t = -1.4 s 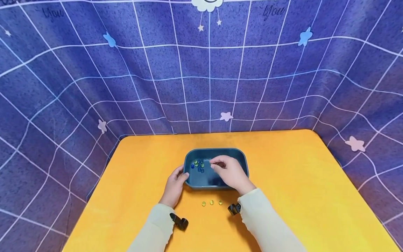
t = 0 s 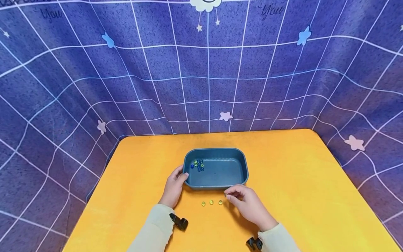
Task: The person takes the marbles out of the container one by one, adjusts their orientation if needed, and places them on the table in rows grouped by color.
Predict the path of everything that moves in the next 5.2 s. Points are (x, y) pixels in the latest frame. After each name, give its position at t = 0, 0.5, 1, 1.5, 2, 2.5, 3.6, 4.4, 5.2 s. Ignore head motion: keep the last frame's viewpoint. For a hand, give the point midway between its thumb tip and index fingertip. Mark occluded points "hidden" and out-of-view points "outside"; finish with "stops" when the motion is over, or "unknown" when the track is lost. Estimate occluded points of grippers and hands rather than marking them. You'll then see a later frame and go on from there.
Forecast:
right hand: (222, 196) (221, 200) (223, 201) (222, 202) (222, 199) (219, 197) (200, 156) (198, 161) (198, 166)

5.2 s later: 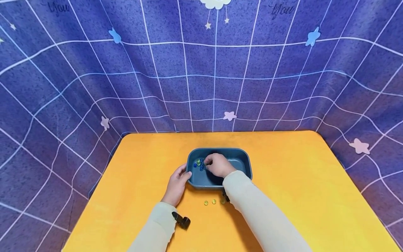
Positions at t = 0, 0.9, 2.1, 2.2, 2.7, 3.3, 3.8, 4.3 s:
yellow glass marble: (206, 165) (208, 163) (208, 164) (208, 163) (212, 159) (219, 170) (227, 180) (233, 189)
right hand: (201, 166) (203, 163) (203, 164) (204, 163) (208, 160) (214, 170) (222, 180) (228, 189)

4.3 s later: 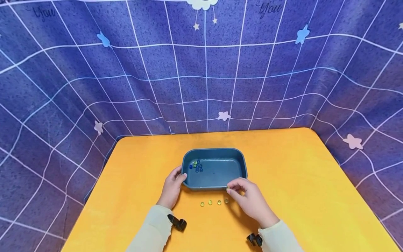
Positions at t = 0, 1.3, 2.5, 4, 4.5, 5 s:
yellow glass marble: (228, 189) (237, 199) (236, 200) (235, 200) (234, 201) hidden
right hand: (223, 189) (232, 200) (231, 200) (230, 200) (230, 196) (217, 184)

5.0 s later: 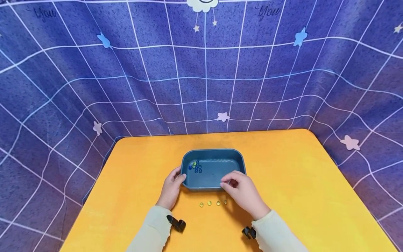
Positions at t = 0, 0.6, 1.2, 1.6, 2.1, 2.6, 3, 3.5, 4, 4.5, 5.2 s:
yellow glass marble: (194, 167) (194, 167) (194, 167) (194, 167) (194, 168) (193, 168) (193, 169) (193, 170) (193, 171) (192, 170) (200, 172)
right hand: (217, 184) (194, 166) (189, 163) (189, 164) (187, 166) (187, 167) (187, 168) (186, 169) (188, 172) (186, 170) (195, 173)

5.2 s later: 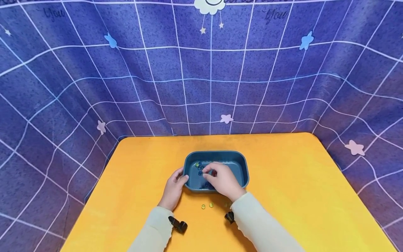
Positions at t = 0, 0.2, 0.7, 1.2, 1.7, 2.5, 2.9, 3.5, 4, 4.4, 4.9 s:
yellow glass marble: (203, 174) (210, 176) (220, 184) (237, 189) (249, 193) (245, 202) (245, 201) (245, 201) (245, 201) hidden hidden
right hand: (198, 174) (204, 177) (215, 184) (232, 189) (244, 193) (241, 201) (240, 201) (243, 191) (233, 178) (216, 171) (199, 162)

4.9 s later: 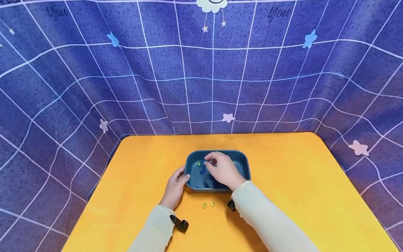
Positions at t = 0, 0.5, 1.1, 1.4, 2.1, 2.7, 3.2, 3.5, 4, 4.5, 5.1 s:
small glass marble: hidden hidden hidden hidden hidden (194, 166) (194, 167) (193, 164) (199, 159) (202, 167) (198, 188)
right hand: (200, 162) (193, 159) (189, 163) (188, 164) (188, 165) (189, 167) (189, 167) (188, 164) (195, 158) (197, 166) (192, 188)

